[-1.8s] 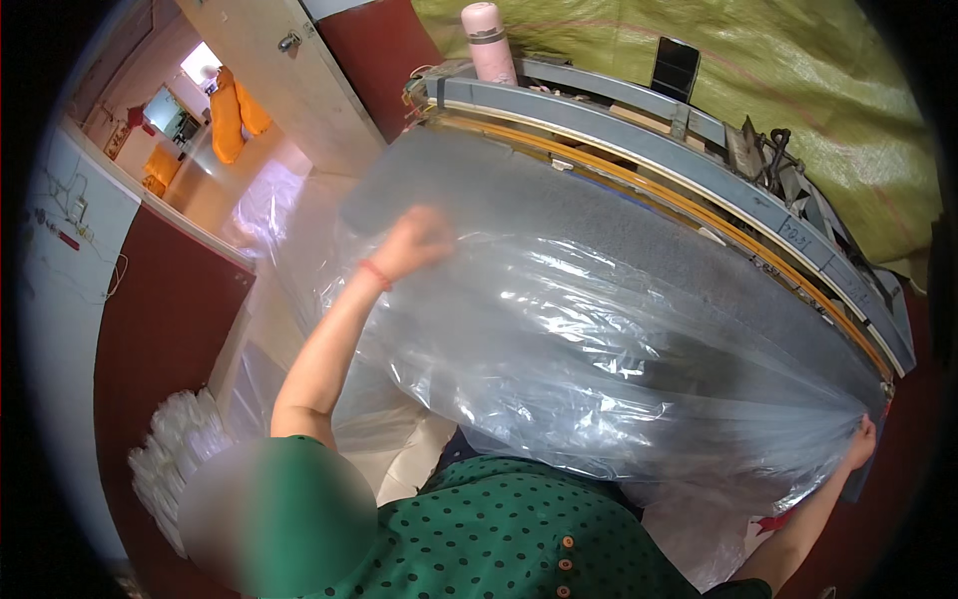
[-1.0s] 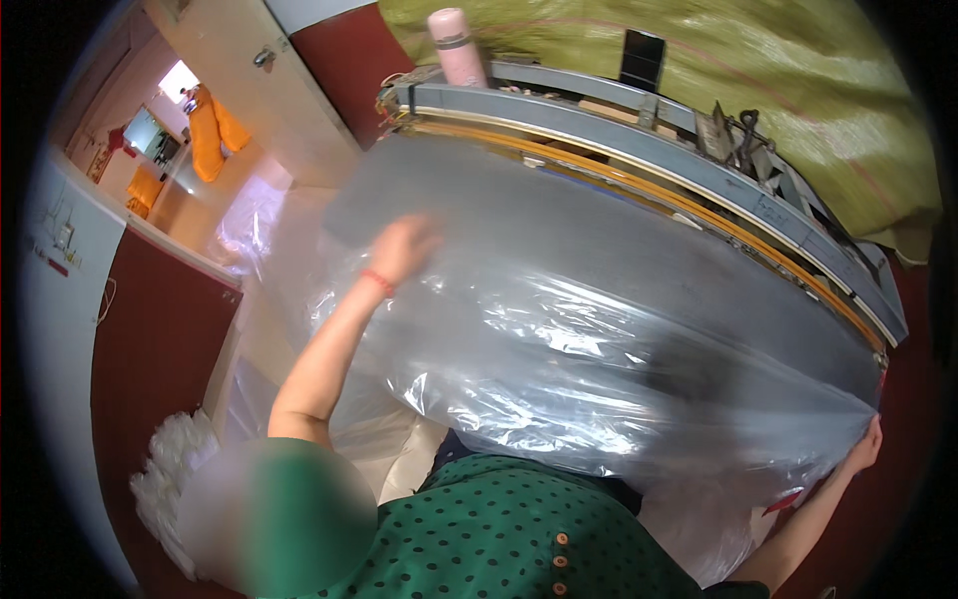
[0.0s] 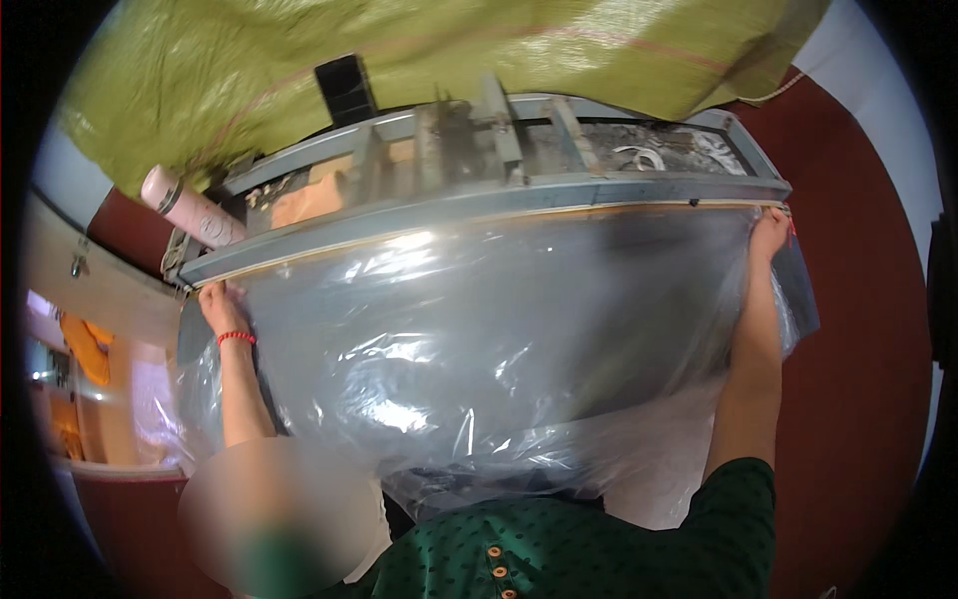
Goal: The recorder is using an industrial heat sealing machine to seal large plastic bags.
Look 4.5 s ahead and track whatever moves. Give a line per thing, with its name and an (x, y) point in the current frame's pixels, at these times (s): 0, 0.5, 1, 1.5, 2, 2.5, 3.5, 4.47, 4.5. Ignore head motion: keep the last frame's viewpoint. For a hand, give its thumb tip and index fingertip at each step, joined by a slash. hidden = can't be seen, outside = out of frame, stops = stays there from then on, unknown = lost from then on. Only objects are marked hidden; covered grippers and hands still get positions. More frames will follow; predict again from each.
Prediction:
large clear plastic bag: (486, 352) (398, 377) (411, 432) (427, 445) (518, 409) (559, 403) (541, 405) (541, 404) (542, 395)
left hand: (217, 277)/(220, 281) (197, 344)/(195, 340) (273, 471)/(277, 472) (141, 351)/(132, 346) (195, 321)/(185, 317) (622, 410)/(633, 383) (491, 378)/(486, 346) (489, 289)/(483, 288) (477, 279)/(474, 282)
right hand: (765, 206)/(768, 210) (472, 194)/(478, 172) (521, 245)/(528, 241) (813, 277)/(816, 281) (789, 272)/(796, 278) (791, 273)/(794, 279) (792, 271)/(795, 275) (834, 284)/(831, 284) (834, 279)/(830, 278)

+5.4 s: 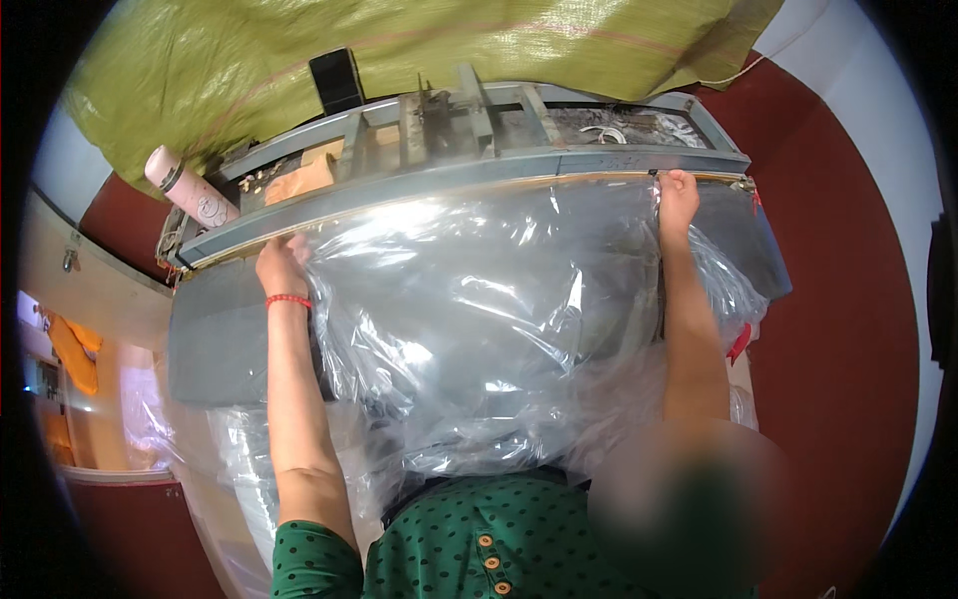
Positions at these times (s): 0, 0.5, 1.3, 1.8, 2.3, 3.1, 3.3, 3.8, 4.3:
large clear plastic bag: (486, 329) (481, 377) (438, 407) (431, 384) (400, 356) (433, 357) (443, 357) (463, 322) (455, 330)
left hand: (271, 230)/(285, 228) (365, 265)/(363, 273) (400, 302)/(383, 281) (338, 481)/(340, 455) (189, 346)/(175, 332) (270, 288)/(256, 291) (271, 281)/(262, 277) (211, 257)/(216, 268) (207, 259)/(212, 258)
right hand: (663, 173)/(669, 173) (696, 196)/(706, 181) (411, 226)/(401, 228) (714, 201)/(714, 205) (757, 231)/(759, 236) (813, 251)/(807, 244) (804, 249)/(799, 248) (706, 171)/(705, 175) (721, 178)/(724, 179)

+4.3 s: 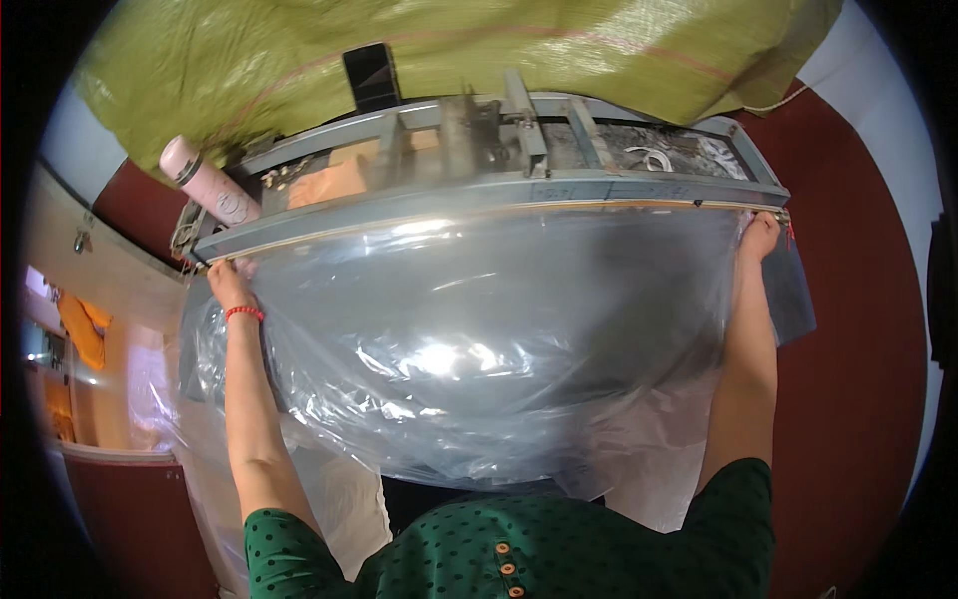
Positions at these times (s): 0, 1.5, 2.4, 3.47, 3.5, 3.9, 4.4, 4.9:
large clear plastic bag: (486, 352) (458, 414) (462, 377) (495, 346) (491, 346) (482, 348) (470, 391) (439, 419)
left hand: (224, 255)/(231, 254) (272, 428)/(306, 433) (282, 281)/(272, 285) (240, 251)/(240, 257) (237, 252)/(236, 258) (239, 289)/(239, 287) (345, 340)/(340, 337) (421, 378)/(410, 359)
right hand: (758, 208)/(760, 210) (752, 290)/(755, 297) (752, 293)/(755, 303) (727, 198)/(728, 203) (728, 199)/(730, 203) (736, 207)/(729, 216) (747, 401)/(751, 403) (376, 297)/(376, 264)

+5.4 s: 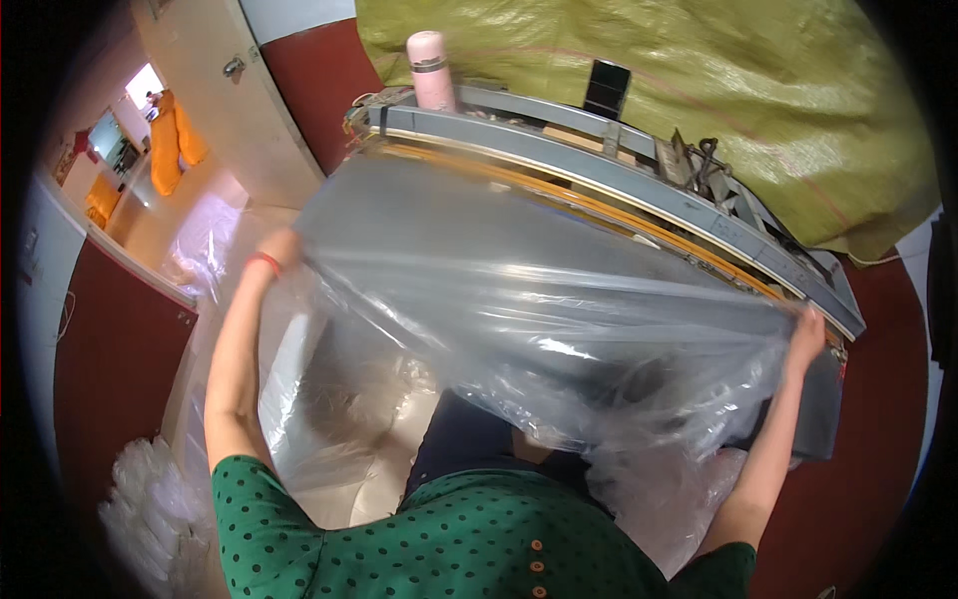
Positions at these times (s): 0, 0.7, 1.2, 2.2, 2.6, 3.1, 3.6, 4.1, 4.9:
large clear plastic bag: (539, 344) (514, 317) (455, 335) (318, 384) (332, 332) (555, 351) (643, 395) (638, 408) (685, 398)
left hand: (292, 260)/(299, 249) (367, 191)/(362, 175) (315, 326)/(316, 322) (267, 383)/(253, 326) (126, 262)/(122, 250) (365, 391)/(383, 358) (670, 301)/(664, 301) (634, 320)/(606, 345) (690, 338)/(697, 334)
right hand: (810, 309)/(807, 308) (825, 378)/(829, 385) (835, 321)/(839, 317) (414, 417)/(399, 420) (617, 188)/(619, 177) (735, 336)/(729, 320) (734, 434)/(737, 422) (731, 447)/(733, 438) (745, 328)/(738, 333)

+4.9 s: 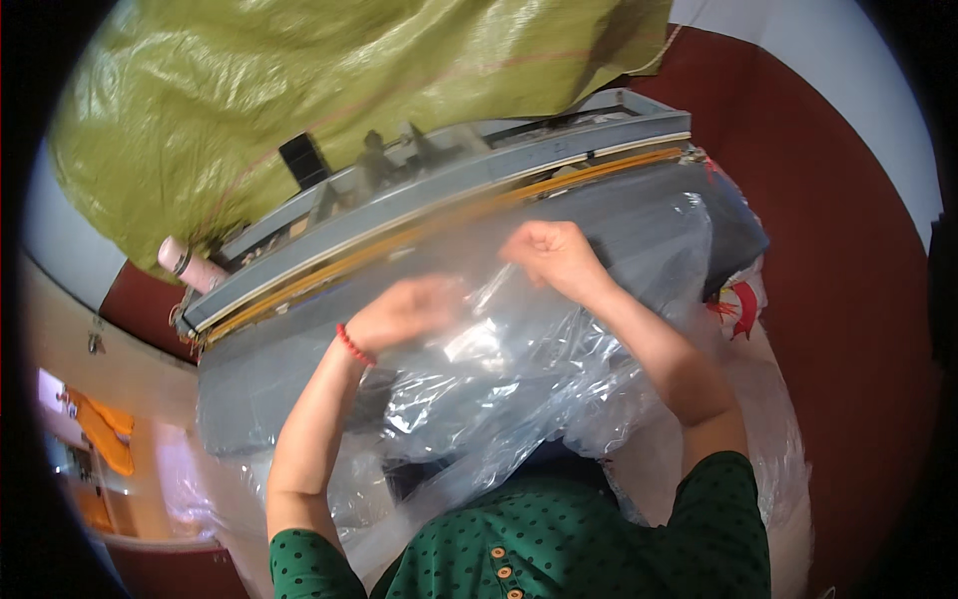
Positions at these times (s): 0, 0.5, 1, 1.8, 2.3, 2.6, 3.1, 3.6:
large clear plastic bag: (501, 359) (550, 339) (525, 342) (397, 390) (418, 385) (424, 377) (441, 343) (426, 361)
left hand: (455, 312)/(465, 301) (414, 337)/(416, 340) (378, 386)/(383, 384) (246, 419)/(233, 401) (294, 341)/(288, 336) (278, 331)/(274, 329) (238, 318)/(242, 323) (234, 325)/(235, 325)
right hand: (507, 253)/(511, 261) (677, 212)/(683, 214) (672, 194)/(684, 191) (696, 184)/(701, 187) (730, 178)/(726, 179) (750, 178)/(746, 173) (640, 159)/(644, 164) (658, 158)/(663, 156)

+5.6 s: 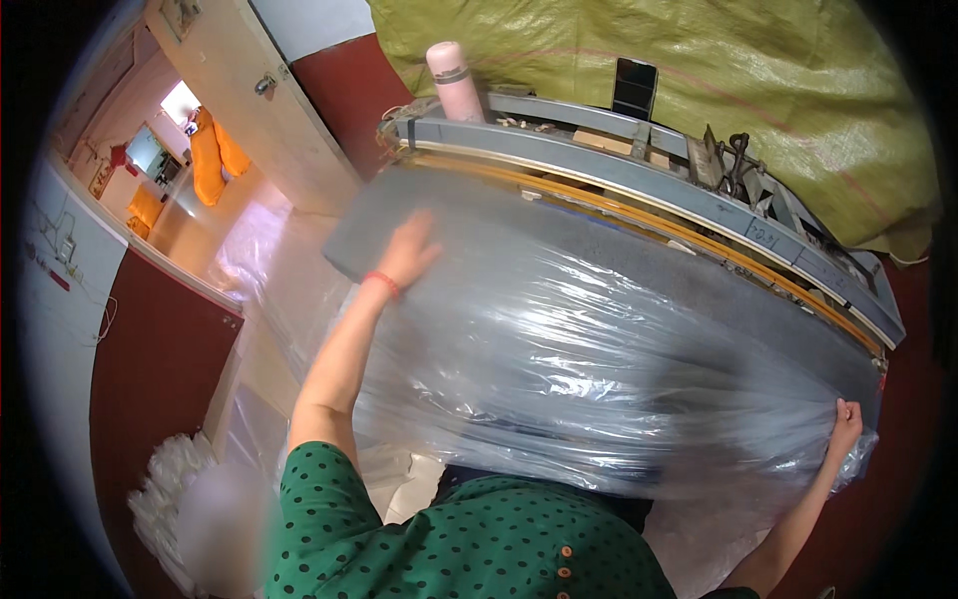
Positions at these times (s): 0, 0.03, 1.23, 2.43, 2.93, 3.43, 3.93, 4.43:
large clear plastic bag: (569, 367) (569, 367) (637, 341) (607, 403) (602, 394) (564, 405) (615, 392) (530, 437)
left hand: (438, 245)/(430, 215) (438, 242)/(432, 213) (403, 165)/(407, 169) (322, 279)/(331, 285) (638, 296)/(647, 228) (654, 274)/(636, 272) (498, 447)/(504, 456) (273, 261)/(276, 256)
right hand: (843, 399)/(845, 413) (844, 400)/(846, 413) (863, 342)/(865, 345) (859, 299)/(851, 301) (755, 280)/(751, 285) (671, 304)/(665, 258) (847, 331)/(847, 323) (859, 505)/(856, 509)

